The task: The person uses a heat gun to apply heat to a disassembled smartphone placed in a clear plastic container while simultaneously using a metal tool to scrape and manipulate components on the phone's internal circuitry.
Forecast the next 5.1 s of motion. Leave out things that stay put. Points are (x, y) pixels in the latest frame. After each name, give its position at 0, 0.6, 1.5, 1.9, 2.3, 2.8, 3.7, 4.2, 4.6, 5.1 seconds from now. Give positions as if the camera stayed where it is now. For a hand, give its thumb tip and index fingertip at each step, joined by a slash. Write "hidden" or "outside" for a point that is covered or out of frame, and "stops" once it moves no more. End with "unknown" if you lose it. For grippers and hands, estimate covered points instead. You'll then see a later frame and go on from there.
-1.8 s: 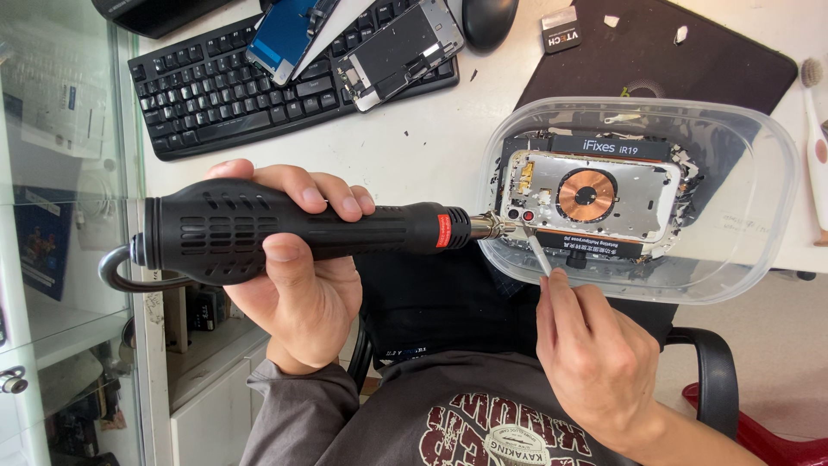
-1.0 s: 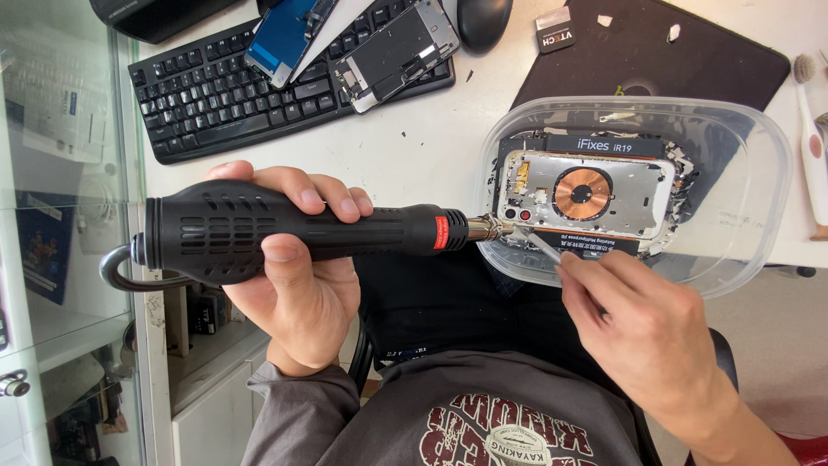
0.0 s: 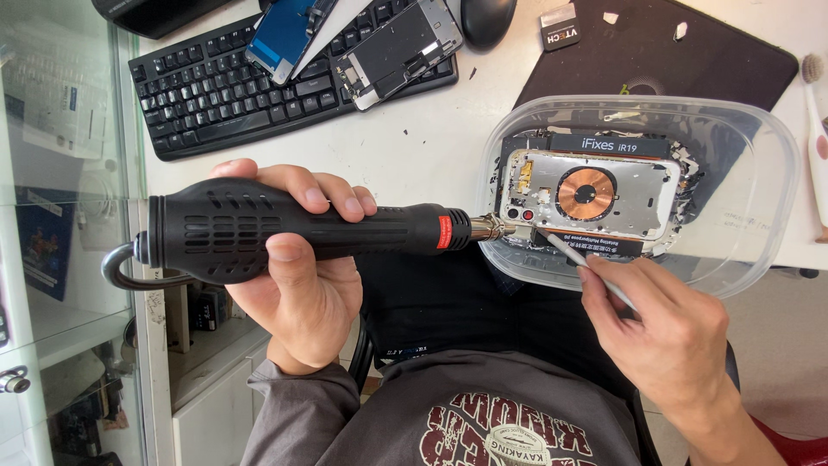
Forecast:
black heat gun: (305, 232) (312, 232) (315, 232) (315, 233) (313, 233) (292, 231) (286, 219) (284, 218) (284, 219) (304, 218)
silver metal scraping tool: (586, 265) (574, 263) (607, 261) (608, 258) (601, 257) (601, 245) (600, 236) (605, 240) (623, 212) (596, 223)
left hand: (282, 245)/(250, 174) (288, 246)/(258, 176) (289, 245)/(260, 176) (289, 246)/(259, 176) (286, 246)/(258, 179) (253, 248)/(235, 196) (245, 237)/(227, 187) (236, 241)/(224, 187) (242, 243)/(228, 186) (275, 235)/(251, 177)
right hand: (587, 274)/(594, 263) (579, 277)/(586, 267) (604, 263)/(610, 248) (604, 258)/(609, 244) (597, 260)/(602, 246) (601, 253)/(603, 230) (620, 255)/(627, 224) (614, 258)/(620, 228) (625, 234)/(635, 209) (611, 234)/(615, 214)

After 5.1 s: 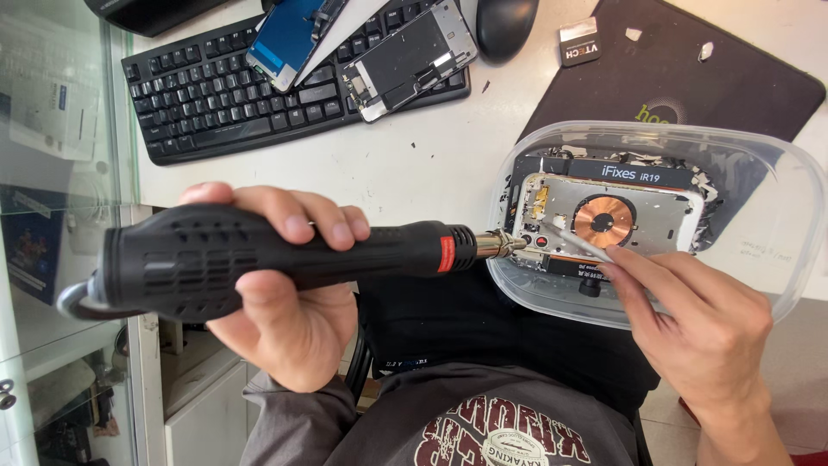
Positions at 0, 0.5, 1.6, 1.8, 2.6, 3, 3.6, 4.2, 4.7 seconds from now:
silver metal scraping tool: (600, 254) (600, 261) (704, 170) (623, 164) (597, 157) (604, 159) (590, 177) (613, 162) (646, 180)
left hand: (249, 284)/(228, 210) (251, 283)/(225, 200) (250, 284)/(230, 197) (248, 277)/(228, 195) (250, 273)/(232, 194) (252, 272)/(236, 195) (252, 271)/(236, 190) (254, 277)/(237, 192) (252, 282)/(233, 197)
right hand: (615, 265)/(621, 246) (615, 276)/(624, 259) (693, 176)/(703, 164) (638, 151)/(635, 141) (595, 142)/(611, 74) (617, 134)/(629, 90) (608, 145)/(615, 94) (638, 125)/(628, 84) (672, 145)/(669, 104)

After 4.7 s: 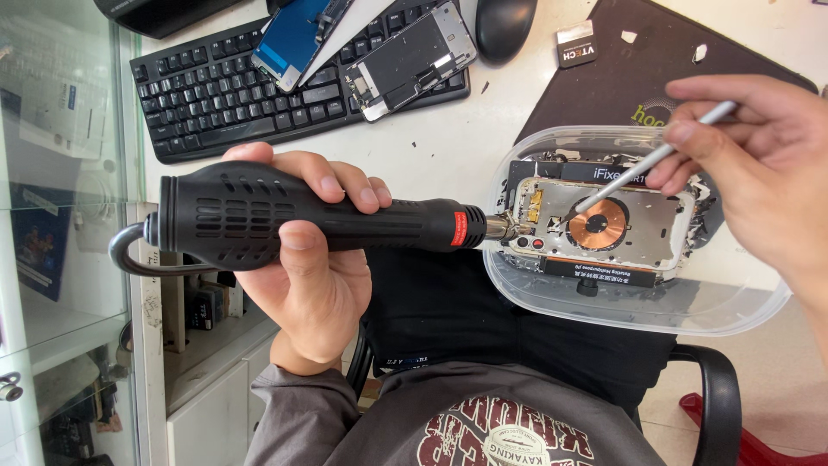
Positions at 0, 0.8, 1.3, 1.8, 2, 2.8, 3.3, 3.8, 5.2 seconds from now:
silver metal scraping tool: (649, 160) (666, 187) (649, 184) (637, 200) (673, 187) (662, 223) (627, 267) (622, 261) (600, 273)
left hand: (293, 233)/(270, 160) (297, 230)/(274, 161) (290, 233)/(262, 161) (287, 234)/(261, 167) (287, 235)/(263, 170) (285, 234)/(261, 174) (289, 235)/(263, 171) (291, 235)/(264, 171) (318, 239)/(282, 167)
right hand: (674, 125)/(669, 88) (699, 165)/(705, 127) (690, 161)/(692, 133) (682, 187)/(685, 158) (717, 185)/(723, 152) (701, 228)/(705, 213) (646, 273)/(655, 266) (642, 272)/(649, 266) (632, 287)/(642, 277)

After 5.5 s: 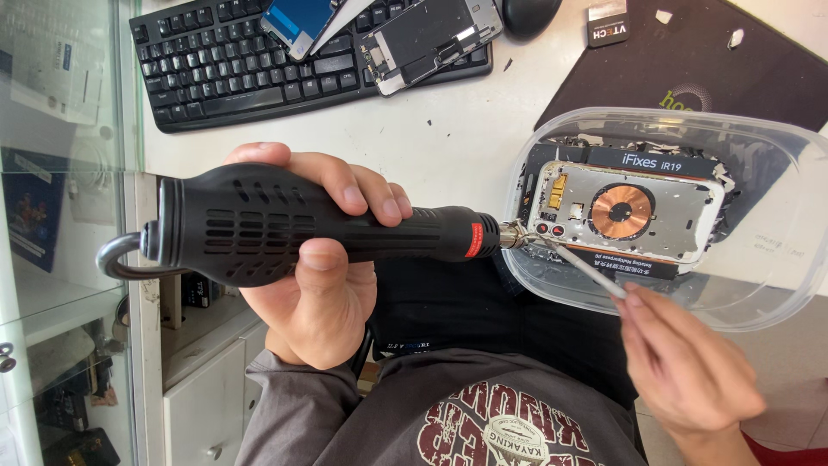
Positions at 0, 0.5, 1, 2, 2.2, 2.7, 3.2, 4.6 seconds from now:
silver metal scraping tool: (605, 282) (597, 281) (597, 277) (578, 283) (577, 285) (571, 285) (568, 269) (550, 254)
left hand: (320, 246)/(281, 163) (312, 246)/(278, 168) (312, 246)/(274, 163) (310, 250)/(274, 169) (312, 248)/(271, 163) (310, 251)/(268, 167) (311, 251)/(268, 167) (295, 244)/(253, 171)
right hand: (623, 300)/(636, 292) (616, 299)/(620, 281) (615, 296)/(619, 281) (590, 301)/(598, 291) (588, 301)/(592, 290) (584, 304)/(586, 293) (585, 299)/(583, 276) (558, 289)/(557, 262)

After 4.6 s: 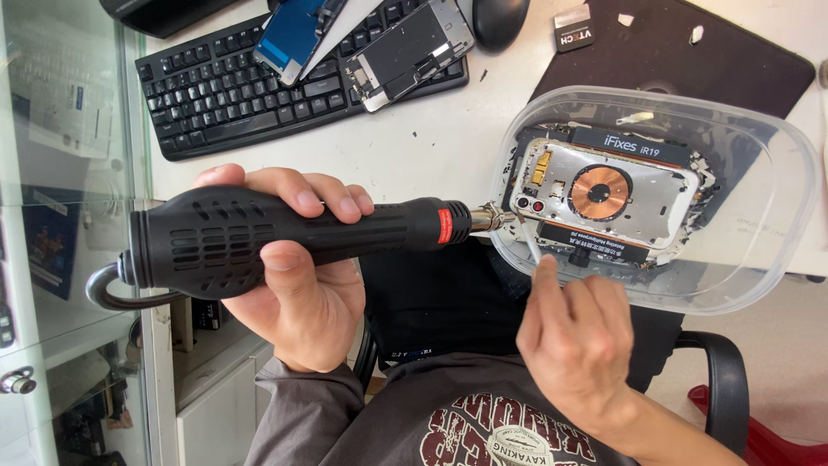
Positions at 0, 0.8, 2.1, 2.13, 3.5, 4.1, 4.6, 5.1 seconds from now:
black heat gun: (298, 234) (296, 233) (296, 233) (296, 233) (302, 219) (314, 230) (313, 239) (322, 235)
silver metal scraping tool: (536, 251) (549, 256) (564, 253) (574, 256) (626, 240) (613, 229) (619, 233) (636, 240)
left hand: (278, 249)/(241, 186) (280, 249)/(237, 181) (273, 249)/(239, 187) (272, 249)/(239, 189) (280, 249)/(252, 187) (294, 254)/(260, 182) (289, 256)/(259, 185) (297, 255)/(273, 186)
right hand: (545, 285)/(542, 258) (556, 277)/(558, 263) (577, 264)/(581, 252) (581, 262)/(586, 250) (663, 253)/(653, 235) (647, 237)/(635, 218) (653, 237)/(645, 221) (684, 255)/(678, 234)

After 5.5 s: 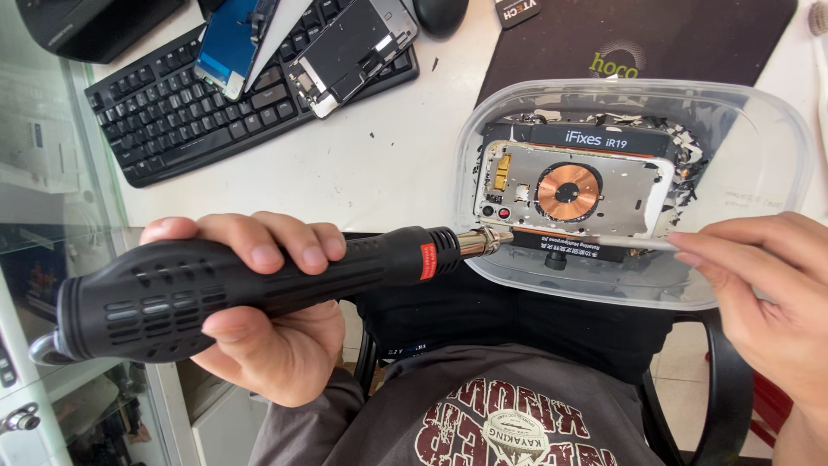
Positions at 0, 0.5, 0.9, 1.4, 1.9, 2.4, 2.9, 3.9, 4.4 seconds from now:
black heat gun: (263, 281) (252, 282) (246, 281) (251, 282) (275, 264) (258, 277) (228, 276) stops
silver metal scraping tool: (647, 243) (603, 209) (597, 213) (675, 204) (715, 209) (716, 203) (600, 197) (616, 129) (597, 103)
left hand: (218, 318)/(194, 239) (210, 322)/(186, 245) (212, 319)/(183, 238) (211, 321)/(186, 236) (226, 309)/(211, 227) (199, 320)/(185, 242) (172, 313)/(154, 239) (177, 313)/(156, 234) (191, 308)/(160, 224)
right hand: (690, 251)/(681, 230) (648, 214)/(627, 192) (646, 221)/(625, 200) (699, 225)/(704, 200) (744, 232)/(758, 210) (748, 232)/(758, 212) (637, 203)/(634, 184) (638, 134)/(619, 125) (618, 104)/(597, 95)

